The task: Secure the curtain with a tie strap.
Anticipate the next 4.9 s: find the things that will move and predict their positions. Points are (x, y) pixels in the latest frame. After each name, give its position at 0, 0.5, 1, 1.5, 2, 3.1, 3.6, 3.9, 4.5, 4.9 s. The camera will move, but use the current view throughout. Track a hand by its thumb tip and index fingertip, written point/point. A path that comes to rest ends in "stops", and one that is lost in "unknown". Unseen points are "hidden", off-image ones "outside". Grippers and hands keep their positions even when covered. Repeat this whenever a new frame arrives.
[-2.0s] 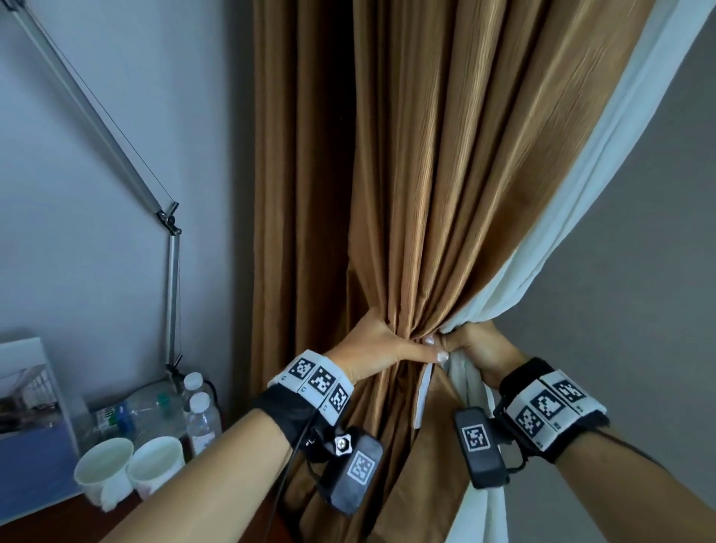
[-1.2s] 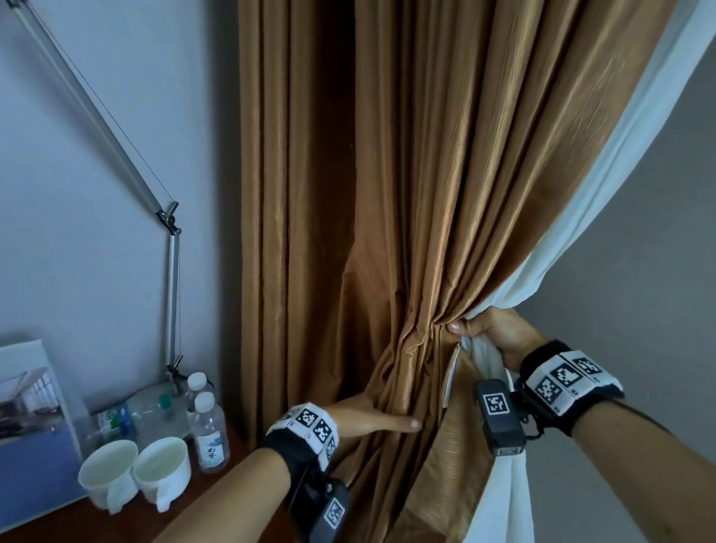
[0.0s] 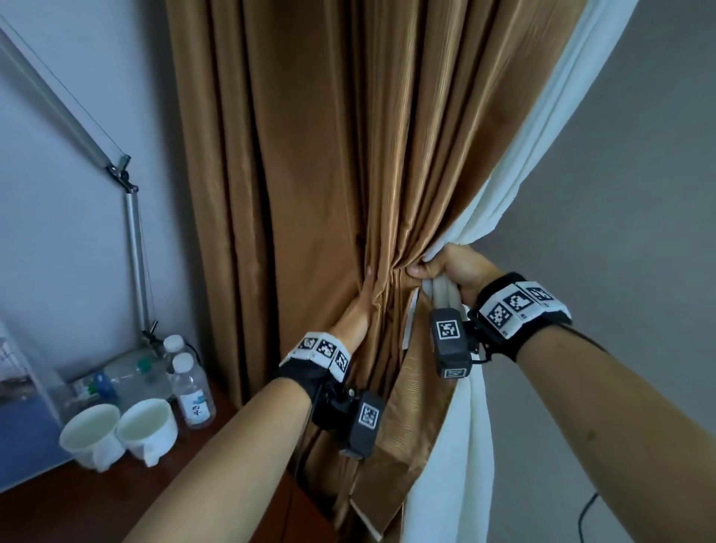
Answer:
brown curtain with white sheer layer: (397, 213) (397, 218) (408, 213) (383, 200) (386, 198) (373, 179) (368, 183) (367, 182) (364, 182) (358, 182)
brown fabric tie strap: (408, 420) (410, 421) (428, 432) (389, 405) (388, 398) (386, 368) (379, 366) (378, 368) (375, 372) (364, 369)
left hand: (368, 290)/(374, 297) (321, 335)/(312, 330) (360, 208)/(328, 204) (365, 223)/(384, 241) (341, 238)/(363, 252) (329, 197)/(341, 196) (348, 229)/(363, 243) unknown
right hand: (408, 278)/(401, 257) (407, 282)/(403, 257) (417, 289)/(410, 268) (398, 276)/(396, 254) (391, 272)/(392, 247) (380, 264)/(378, 247) (369, 262)/(363, 240) unknown

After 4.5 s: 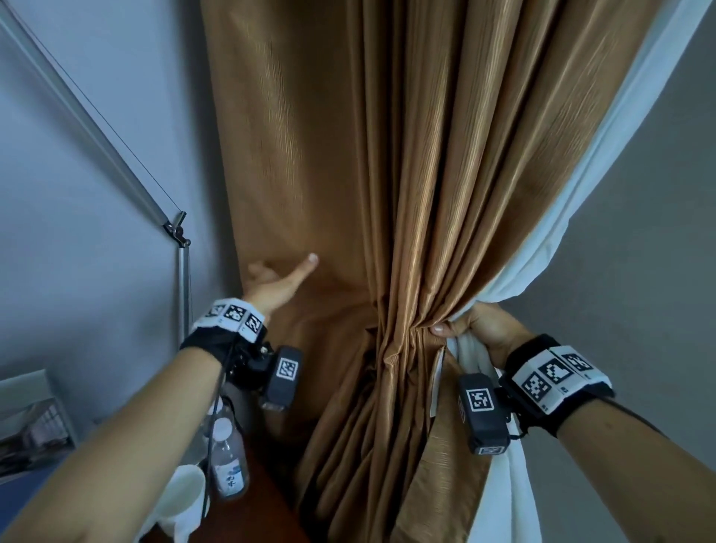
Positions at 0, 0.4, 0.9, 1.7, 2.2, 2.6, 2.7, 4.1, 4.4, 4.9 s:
brown curtain with white sheer layer: (425, 246) (419, 248) (425, 249) (425, 256) (427, 257) (429, 253) (429, 250) (418, 259) (436, 264) (432, 266)
brown fabric tie strap: (443, 476) (429, 471) (422, 470) (431, 487) (438, 477) (436, 467) (435, 463) (404, 467) (417, 483) (418, 485)
left hand: (321, 250)/(266, 266) (335, 247)/(320, 251) (437, 337)/(425, 292) (437, 335)/(400, 271) (431, 337)/(423, 293) (432, 329)/(409, 278) (427, 329)/(412, 282) (439, 321)/(421, 280) (464, 332)/(433, 294) (468, 305)/(423, 287)
right hand: (432, 337)/(426, 311) (420, 329)/(415, 302) (435, 338)/(415, 313) (411, 336)/(414, 328) (432, 332)/(425, 328) (424, 329)/(420, 319) (425, 328)/(419, 319) (393, 339)/(403, 322) (409, 351)/(422, 330) (416, 346)/(421, 311)

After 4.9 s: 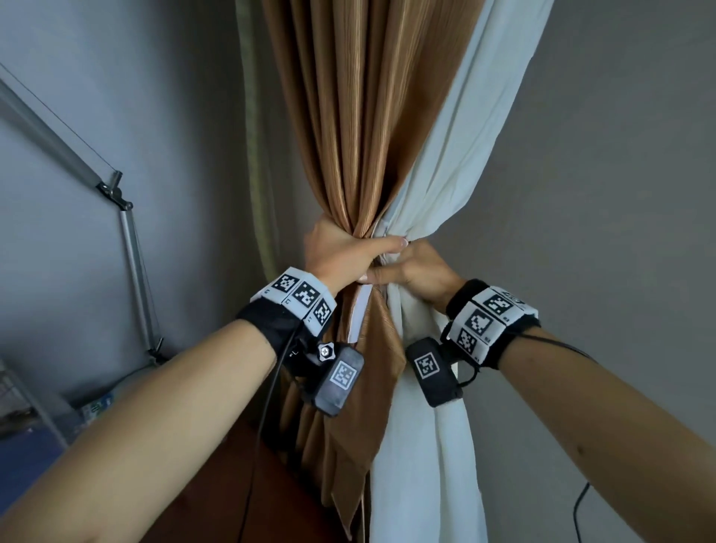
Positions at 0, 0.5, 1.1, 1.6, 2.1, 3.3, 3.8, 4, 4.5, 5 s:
brown curtain with white sheer layer: (371, 202) (370, 202) (364, 207) (358, 210) (341, 203) (327, 196) (328, 198) (328, 199) (349, 201) (348, 223)
brown fabric tie strap: (367, 397) (378, 401) (391, 425) (434, 301) (407, 304) hidden hidden hidden (385, 293) (360, 300)
left hand: (406, 236)/(367, 225) (402, 230)/(347, 211) (396, 236)/(340, 221) (391, 237)/(332, 218) (374, 248)/(323, 234) (355, 254)/(337, 202) unknown
right hand: (361, 278)/(363, 246) (376, 362)/(358, 328) (389, 370)/(393, 331) (469, 295)/(454, 297) (450, 261)/(436, 254) unknown

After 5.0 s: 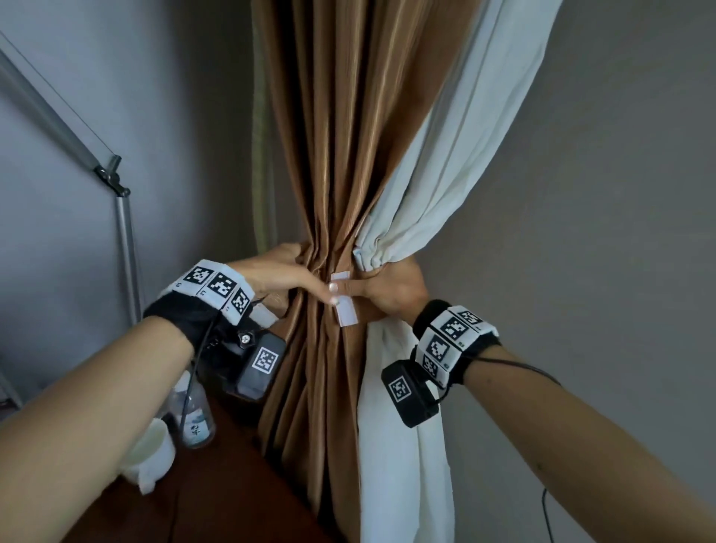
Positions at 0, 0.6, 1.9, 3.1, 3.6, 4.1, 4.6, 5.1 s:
brown curtain with white sheer layer: (356, 224) (338, 227) (327, 216) (335, 220) (333, 212) (336, 213) (339, 215) (347, 219)
brown fabric tie strap: (364, 302) (343, 295) (326, 274) (330, 277) (331, 277) (340, 271) (349, 262) (354, 261)
left hand: (337, 304)/(324, 267) (289, 288)/(289, 297) (302, 261)/(300, 275) (319, 245)/(311, 270) (310, 265)/(312, 281) (322, 253)/(321, 271) (331, 254)/(336, 264) (335, 274)/(352, 264)
right hand: (326, 285)/(351, 250) (309, 274)/(343, 229) (310, 250)/(366, 229) (321, 256)/(363, 227) (320, 254)/(348, 236) (332, 283)/(366, 233) (335, 278)/(365, 237) (330, 274)/(346, 255)

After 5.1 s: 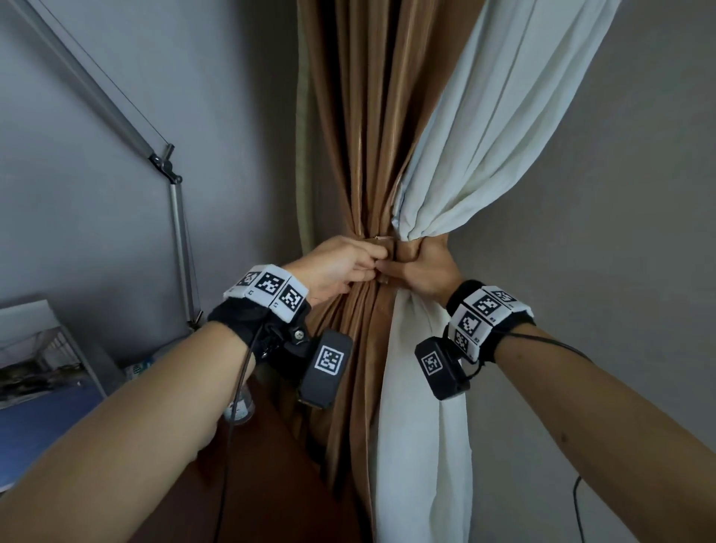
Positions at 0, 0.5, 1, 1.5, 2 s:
brown curtain with white sheer layer: (386, 207) (394, 195) (388, 196) (388, 193) (399, 195)
brown fabric tie strap: (392, 253) (405, 254) (403, 257) (395, 269) (400, 275)
left hand: (370, 267)/(389, 257) (394, 254)/(393, 227) (400, 251)/(379, 247) (390, 255)/(387, 245) (390, 259)/(393, 248)
right hand: (365, 266)/(385, 246) (368, 286)/(388, 237) (368, 284)/(407, 237) (397, 328)/(421, 314) (407, 323)/(437, 337)

